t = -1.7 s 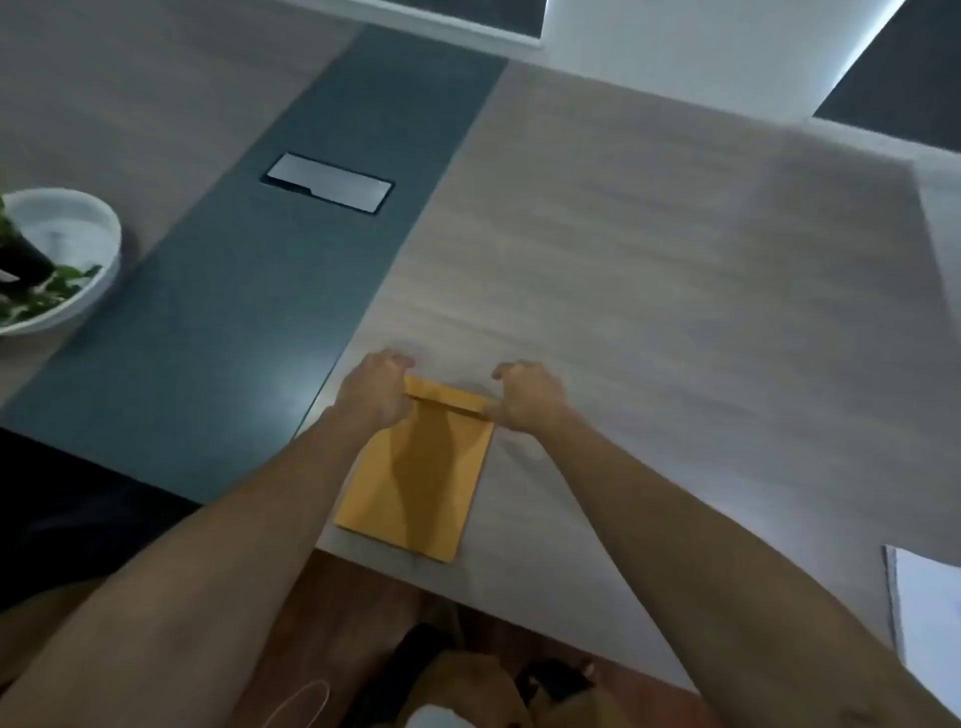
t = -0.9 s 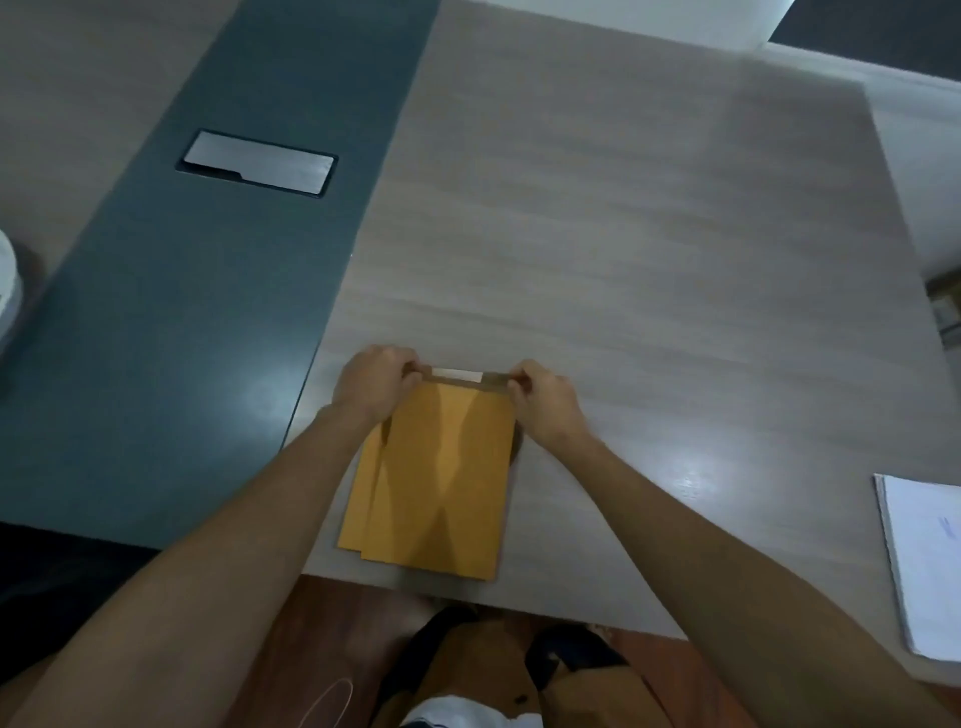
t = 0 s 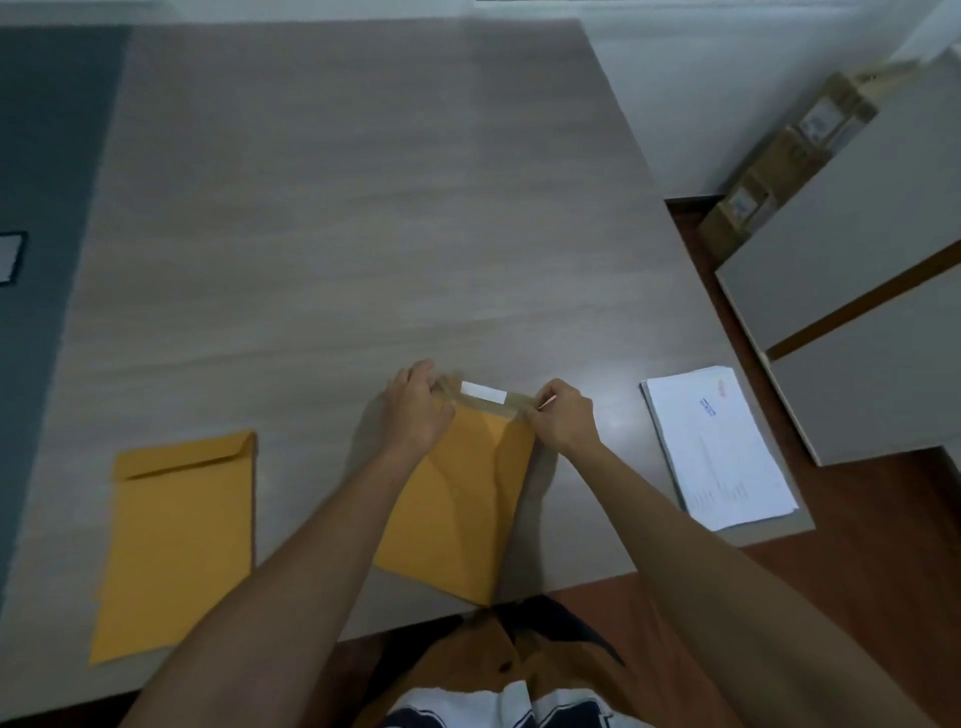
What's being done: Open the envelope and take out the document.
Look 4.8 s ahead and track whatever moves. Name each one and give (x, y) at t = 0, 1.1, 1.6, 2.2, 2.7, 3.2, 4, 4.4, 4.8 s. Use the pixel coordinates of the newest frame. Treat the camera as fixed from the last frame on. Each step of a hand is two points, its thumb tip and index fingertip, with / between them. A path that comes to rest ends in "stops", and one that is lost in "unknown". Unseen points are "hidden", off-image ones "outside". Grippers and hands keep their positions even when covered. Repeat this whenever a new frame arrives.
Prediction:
left hand: (450, 404)/(434, 366) (684, 432)/(666, 434) (685, 426)/(662, 414) (681, 429)/(663, 413) (678, 425)/(659, 411) (677, 428)/(657, 407) (675, 418)/(659, 404) (701, 411)/(680, 410) (693, 413)/(688, 411)
right hand: (528, 407)/(538, 407) (732, 441)/(767, 428) (727, 439)/(761, 428) (729, 440)/(764, 427) (724, 441)/(758, 426) stops

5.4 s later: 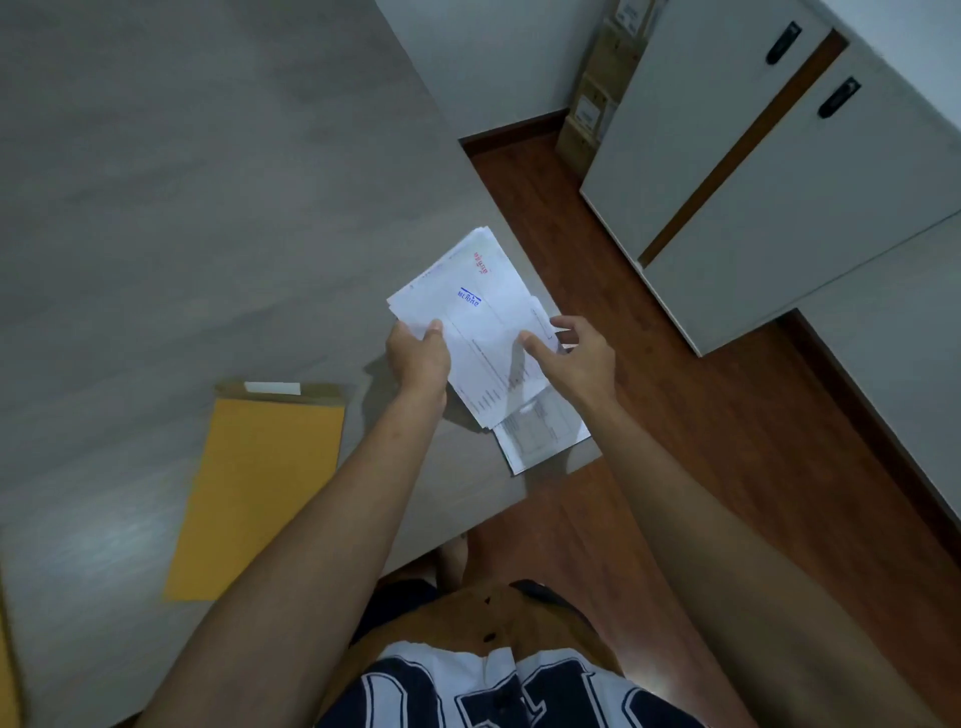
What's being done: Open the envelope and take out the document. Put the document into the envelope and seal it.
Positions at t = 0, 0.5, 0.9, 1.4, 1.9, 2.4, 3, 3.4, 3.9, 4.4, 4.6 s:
yellow manila envelope: (263, 489) (263, 489) (263, 489) (263, 489) (263, 489) (273, 496) (234, 518) (228, 516) (224, 515) (218, 506) (204, 504)
bundle of white documents with blue and red stamps: (478, 326) (260, 332) (201, 406) (232, 463) (239, 443) (345, 334) (337, 367) (334, 342) (328, 379) (317, 402) (319, 409)
white adhesive backing strip: (272, 387) (272, 387) (272, 387) (272, 387) (266, 388) (259, 388) (271, 400) (279, 409) hidden hidden hidden
left hand: (433, 326)/(427, 318) (216, 366)/(202, 351) (132, 451)/(99, 431) (185, 503)/(168, 487) (180, 464)/(167, 451) (305, 462)/(247, 399) (275, 502)/(242, 409) (270, 505)/(238, 401) (269, 503)/(241, 407) (263, 505)/(254, 400) (282, 510)/(230, 387)
right hand: (522, 331)/(553, 320) (322, 363)/(328, 345) (269, 394)/(267, 376) (295, 469)/(294, 447) (285, 447)/(307, 423) (380, 347)/(389, 331) (370, 368)/(387, 352) (365, 346)/(380, 329) (359, 373)/(369, 357) (347, 394)/(346, 380) (345, 393)/(351, 381)

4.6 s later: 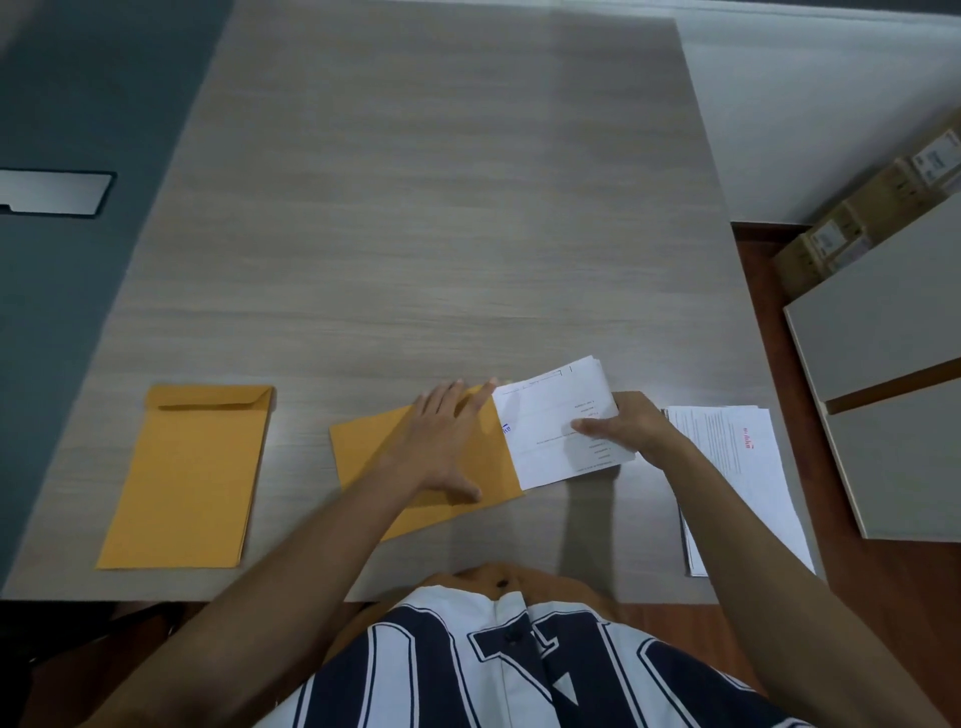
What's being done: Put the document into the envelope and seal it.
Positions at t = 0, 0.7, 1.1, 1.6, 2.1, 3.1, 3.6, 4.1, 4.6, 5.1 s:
yellow manila envelope: (429, 461) (430, 458) (440, 459) (445, 463) (449, 461) (440, 459) (441, 459) (440, 458) (449, 472) (477, 477)
bundle of white documents with blue and red stamps: (542, 426) (523, 435) (531, 437) (529, 455) hidden hidden hidden hidden hidden hidden
white adhesive backing strip: hidden hidden hidden hidden hidden (529, 443) (531, 444) (529, 446) (583, 337) (615, 334)
left hand: (482, 498)/(489, 377) (491, 514)/(491, 385) (500, 509)/(503, 384) (500, 518)/(515, 393) (499, 516)/(513, 390) (502, 464)/(508, 396) (503, 465)/(509, 396) (501, 464)/(508, 396) (482, 422)/(459, 380) (458, 427)/(434, 391)
right hand: (574, 424)/(578, 415) (558, 417)/(559, 413) (536, 429)/(538, 426) (526, 436)/(529, 444) (517, 440)/(511, 442) (532, 438)/(532, 420) (526, 432)/(533, 420) (528, 432)/(530, 422) (602, 345)/(609, 338) (561, 368)/(581, 352)

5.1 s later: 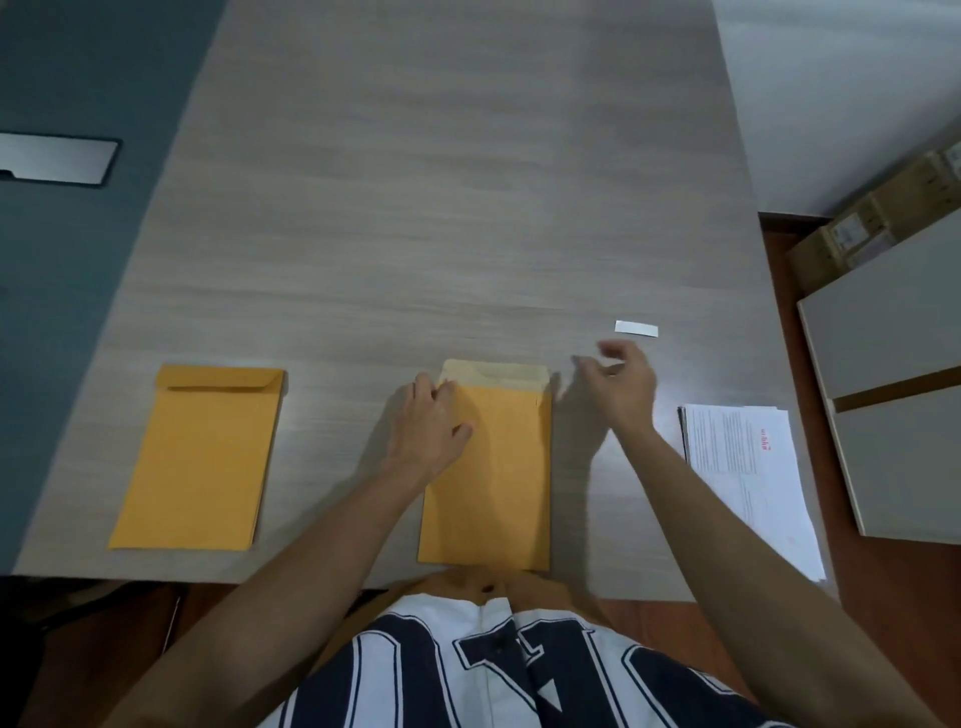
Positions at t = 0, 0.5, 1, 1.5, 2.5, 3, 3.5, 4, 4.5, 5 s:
yellow manila envelope: (490, 468) (487, 475) (483, 477) (486, 476) (488, 476) (486, 476) (490, 476) (490, 477) (492, 480) (497, 443)
left hand: (473, 419)/(448, 381) (474, 420)/(469, 359) (440, 442)/(441, 409) (449, 451)/(434, 417) (467, 450)/(470, 406) (446, 448)/(447, 408) (445, 451)/(448, 409) (448, 447)/(451, 404) (470, 468)/(453, 401) (482, 462)/(456, 369)
right hand: (580, 362)/(600, 347) (524, 410)/(512, 372) (487, 440)/(471, 391) (556, 444)/(531, 401) (557, 447)/(538, 399) (543, 437)/(527, 393) (510, 455)/(482, 411) (563, 465)/(536, 421) (524, 466)/(544, 421) (516, 442)/(547, 389)

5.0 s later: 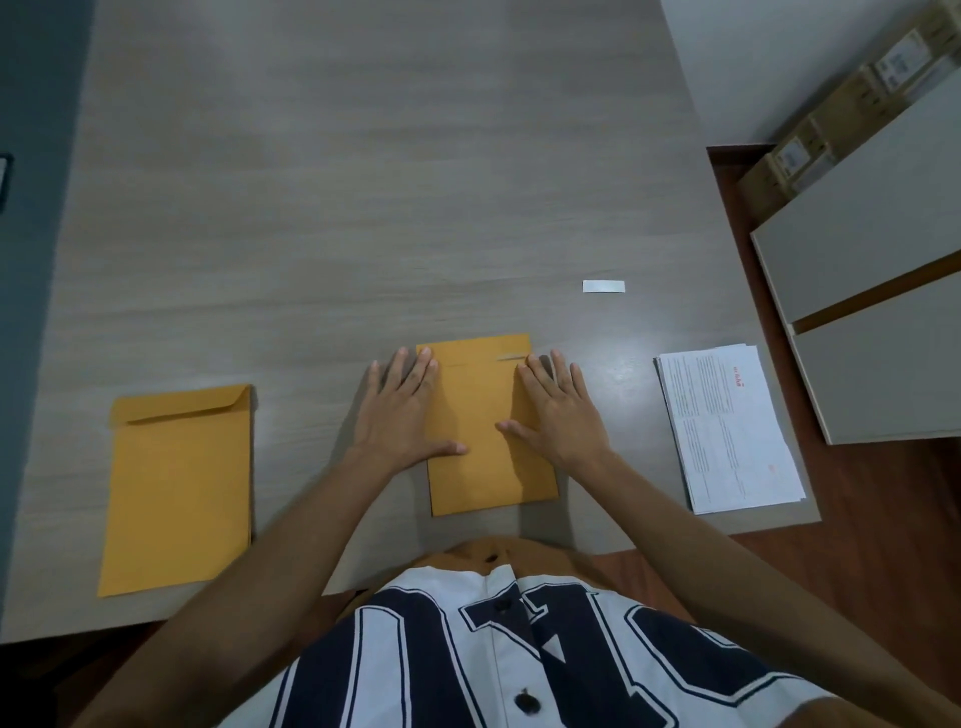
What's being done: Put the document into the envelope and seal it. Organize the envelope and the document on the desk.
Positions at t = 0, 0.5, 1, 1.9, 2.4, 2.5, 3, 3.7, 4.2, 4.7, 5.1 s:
yellow manila envelope: (483, 423) (493, 299) (500, 267) stops
yellow manila envelope: (179, 488) (179, 488) (179, 488) (190, 481) (195, 479) (194, 479) (190, 481) (377, 438) (467, 461) (459, 464) (445, 465)
left hand: (471, 444)/(430, 354) (486, 349)/(465, 290) (481, 336)/(454, 280) (184, 502)/(110, 508) (180, 506)/(124, 517) (179, 505)/(123, 515) (174, 505)/(98, 507) (330, 435)/(304, 447) (460, 459)/(438, 424) (454, 473)/(443, 408) (433, 481)/(441, 385)
right hand: (501, 418)/(524, 361) (505, 325)/(516, 283) (508, 291)/(515, 256) (244, 445)/(267, 440) (242, 455)/(251, 469) (244, 456)/(246, 469) (225, 459)/(230, 459) (424, 417)/(437, 424) (532, 447)/(541, 457) (539, 385)/(531, 368) (534, 394)/(531, 393)

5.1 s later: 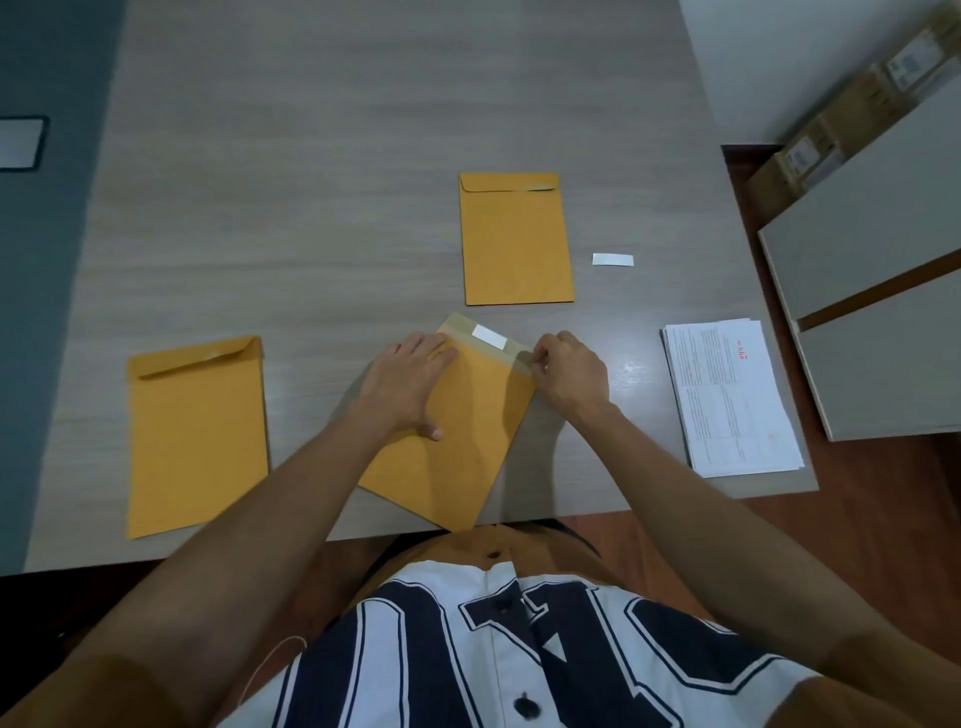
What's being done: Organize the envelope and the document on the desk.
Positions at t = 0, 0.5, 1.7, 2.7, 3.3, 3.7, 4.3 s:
left hand: (443, 436)/(453, 346) (444, 441)/(462, 339) (695, 411)/(674, 395) (697, 387)/(683, 375) (701, 386)/(686, 372) (691, 376)/(676, 363) (702, 371)/(681, 364)
right hand: (542, 358)/(540, 358) (512, 357)/(518, 363) (734, 392)/(780, 379) stops

